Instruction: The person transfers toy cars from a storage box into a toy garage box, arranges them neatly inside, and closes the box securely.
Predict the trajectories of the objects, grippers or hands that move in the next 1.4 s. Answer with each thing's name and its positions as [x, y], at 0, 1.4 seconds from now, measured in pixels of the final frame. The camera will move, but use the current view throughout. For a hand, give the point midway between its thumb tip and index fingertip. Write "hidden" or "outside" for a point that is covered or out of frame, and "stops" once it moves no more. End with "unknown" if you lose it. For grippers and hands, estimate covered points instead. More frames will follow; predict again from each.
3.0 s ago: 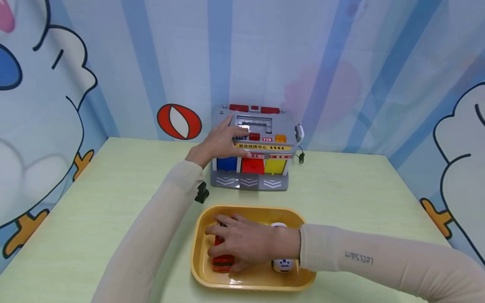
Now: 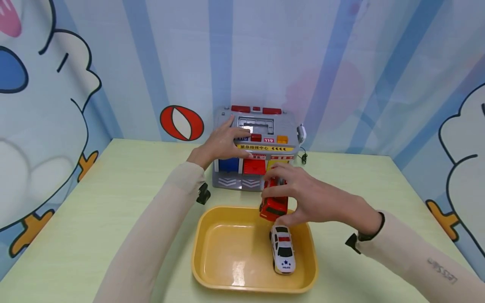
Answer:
red toy fire truck: [274, 199] [277, 189]
right hand: [265, 208] [268, 192]

